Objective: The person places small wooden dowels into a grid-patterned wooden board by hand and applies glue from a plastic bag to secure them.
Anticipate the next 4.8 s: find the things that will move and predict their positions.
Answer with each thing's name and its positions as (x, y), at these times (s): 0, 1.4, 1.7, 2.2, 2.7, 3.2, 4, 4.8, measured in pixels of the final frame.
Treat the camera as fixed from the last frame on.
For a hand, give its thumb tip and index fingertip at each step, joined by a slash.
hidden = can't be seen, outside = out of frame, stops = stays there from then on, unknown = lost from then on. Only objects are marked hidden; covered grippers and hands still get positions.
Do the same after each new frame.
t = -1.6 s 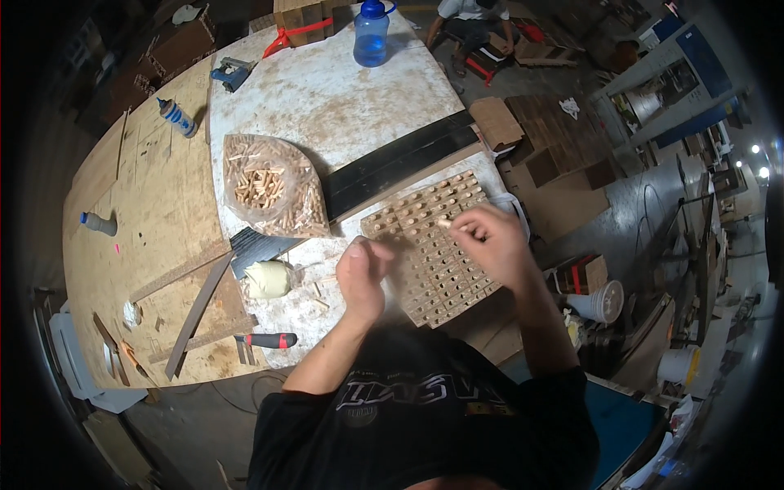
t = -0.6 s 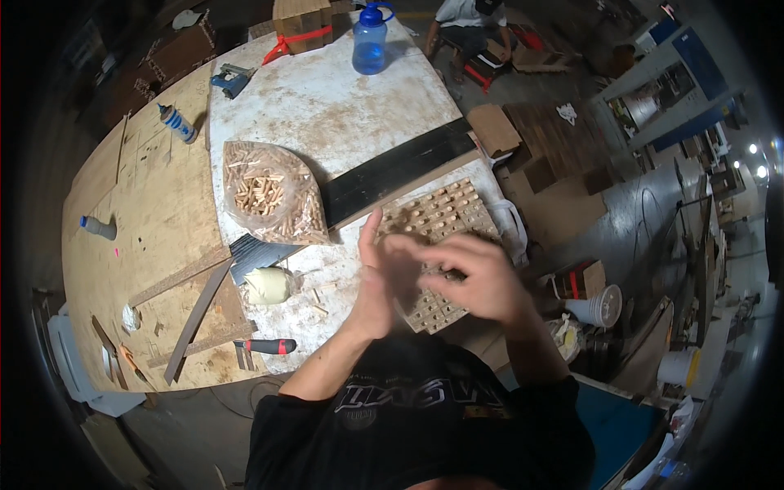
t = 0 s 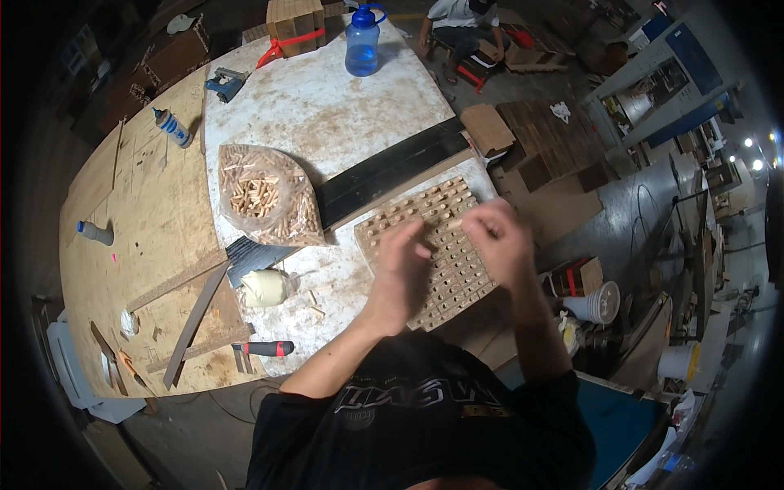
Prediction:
handful of wooden dowels: hidden hidden hidden (252, 197) (326, 227) (365, 249) (390, 264) (392, 300)
left hand: (406, 278)/(417, 212) (246, 176)/(251, 179) (274, 187)/(264, 183) (266, 184)/(256, 182) (304, 191)/(322, 202) (354, 220)/(366, 228) (404, 244)/(407, 254) (384, 278)/(390, 284)
right hand: (464, 220)/(465, 211) (461, 236)/(461, 222) (456, 238)/(456, 227) (457, 236)/(459, 223) (410, 263)/(410, 236) (482, 210)/(480, 203) (477, 206)/(474, 196) (390, 289)/(389, 277)

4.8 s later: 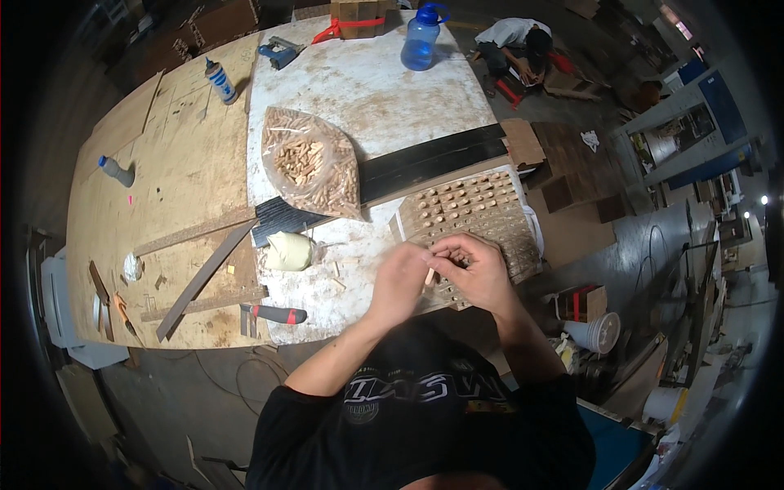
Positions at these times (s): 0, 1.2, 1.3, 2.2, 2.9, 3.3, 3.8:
handful of wooden dowels: (428, 274) (411, 255) (415, 257) (396, 237) (403, 232) hidden hidden
left hand: (424, 251)/(428, 260) (418, 242)/(422, 220) (422, 243)/(425, 217) (410, 220)/(417, 228) (409, 232)/(425, 217) (417, 219)/(427, 200) (421, 222)/(436, 219)
right hand: (431, 261)/(432, 249) (434, 251)/(433, 237) (425, 263)/(422, 249) (446, 233)/(445, 222) (472, 222)/(473, 216) (460, 234)/(460, 221) (480, 214)/(482, 208)

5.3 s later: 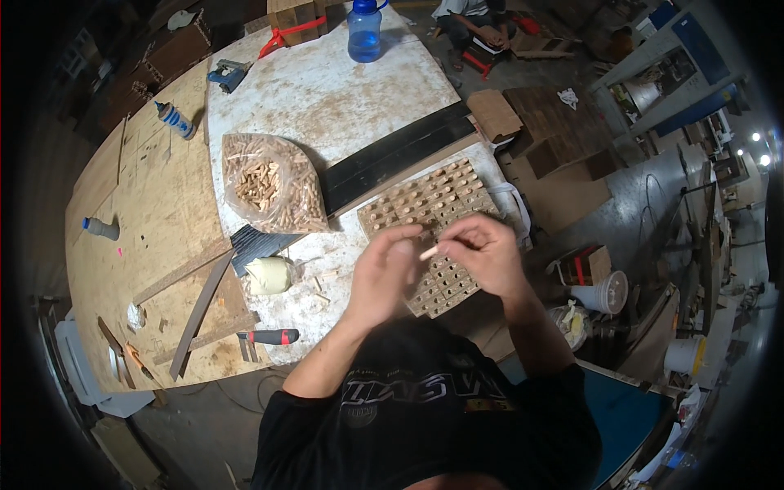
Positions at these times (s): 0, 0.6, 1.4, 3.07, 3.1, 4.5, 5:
small wooden dowel: (429, 252) (445, 236) hidden hidden hidden hidden hidden
small wooden dowel: hidden hidden hidden hidden hidden (480, 193) (461, 204)
left hand: (407, 243)/(418, 232) (427, 240)/(432, 238) (365, 213)/(411, 198) (388, 224)/(430, 227) (388, 223)/(430, 225) (415, 230)/(430, 193) (394, 232)/(428, 205)
right hand: (441, 248)/(442, 234) (456, 232)/(455, 224) (444, 223)/(443, 207) (460, 210)/(460, 204) (459, 210)/(459, 204) (490, 184)/(488, 175) (469, 203)/(469, 200)

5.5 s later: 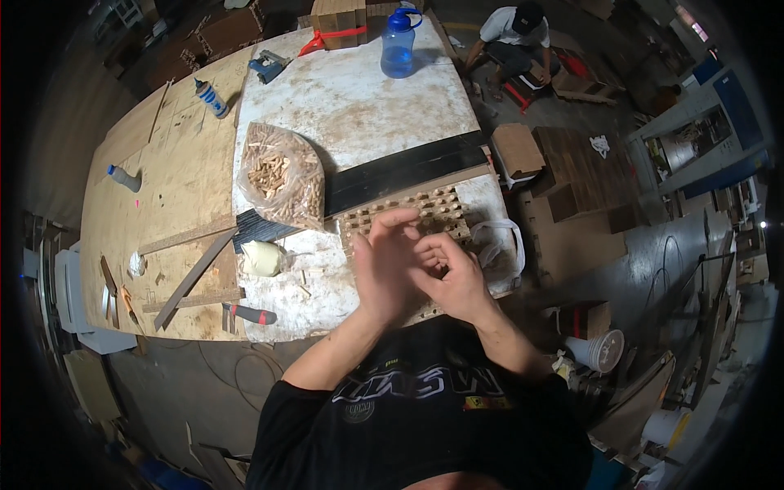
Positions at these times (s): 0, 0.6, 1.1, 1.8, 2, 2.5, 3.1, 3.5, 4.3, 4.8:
handful of wooden dowels: hidden hidden hidden hidden hidden hidden hidden (281, 154) (319, 224) (380, 256)
left hand: (342, 233)/(413, 213) (443, 286)/(451, 266) (442, 283)/(449, 266) (341, 228)/(335, 202) (341, 227)/(341, 198) (286, 191)/(292, 186) (293, 163)/(289, 158) (288, 147)/(283, 150) (334, 219)/(336, 220) (389, 244)/(390, 250)
right hand: (409, 270)/(413, 254) (474, 224)/(474, 218) (461, 225)/(462, 219) (469, 189)/(460, 170) (461, 186)/(453, 170) (534, 257)/(530, 243) (493, 307)/(491, 300) (493, 279)/(496, 274) (364, 282)/(369, 257) (457, 248)/(463, 241)

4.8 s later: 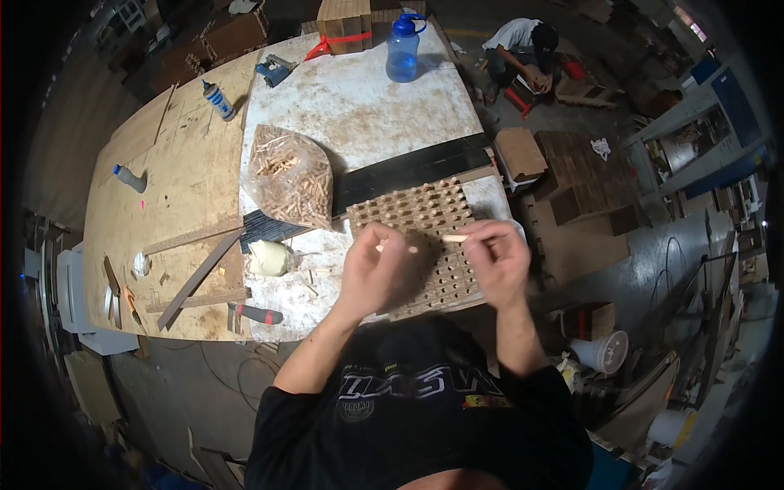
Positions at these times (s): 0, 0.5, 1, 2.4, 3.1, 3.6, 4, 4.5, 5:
handful of wooden dowels: (390, 249) (398, 243) (412, 251) (413, 243) (413, 249) (376, 243) (375, 241) (380, 233) (373, 246)
small wooden dowel: hidden hidden hidden hidden hidden hidden hidden (402, 249) (432, 226)
left hand: (399, 237)/(400, 244) (403, 228)/(403, 235) (426, 240)/(430, 244) (425, 235)/(426, 240) (429, 233)/(428, 245) (388, 227)/(392, 237) (386, 223)/(393, 237) (390, 211)/(396, 217) (356, 208)/(368, 222)
right hand: (465, 240)/(471, 233) (464, 225)/(466, 219) (434, 259)/(435, 235) (483, 226)/(482, 222) (441, 245)/(440, 229) (451, 226)/(450, 220) (441, 232)/(440, 228) (410, 257)/(407, 239) (444, 219)/(445, 211)

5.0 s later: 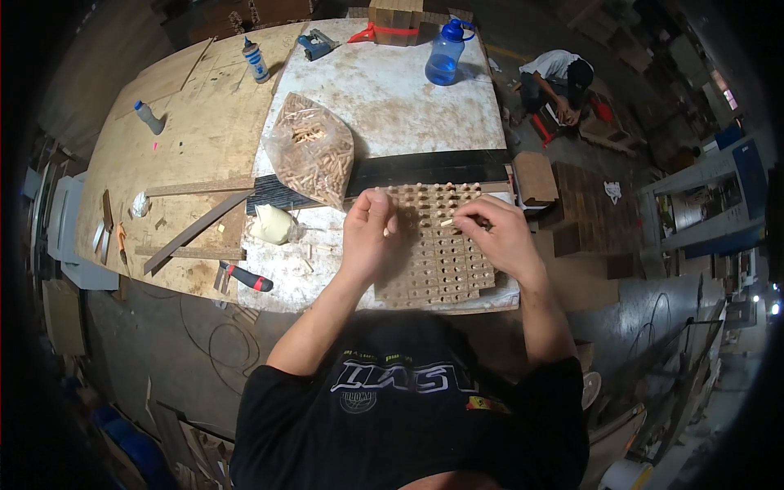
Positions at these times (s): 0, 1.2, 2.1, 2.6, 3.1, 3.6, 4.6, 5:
left hand: (380, 189)/(387, 206) (392, 202)/(405, 216) (383, 202)/(415, 211) (376, 195)/(419, 199) (335, 211)/(374, 221) (349, 222)/(390, 198) (341, 222)/(373, 207) (298, 202)/(339, 191)
right hand: (461, 219)/(462, 212) (441, 214)/(445, 207) (423, 240)/(422, 220) (413, 241)/(411, 230) (418, 237)/(422, 231) (396, 253)/(391, 228) (399, 238)/(393, 228) (382, 246)/(387, 226)

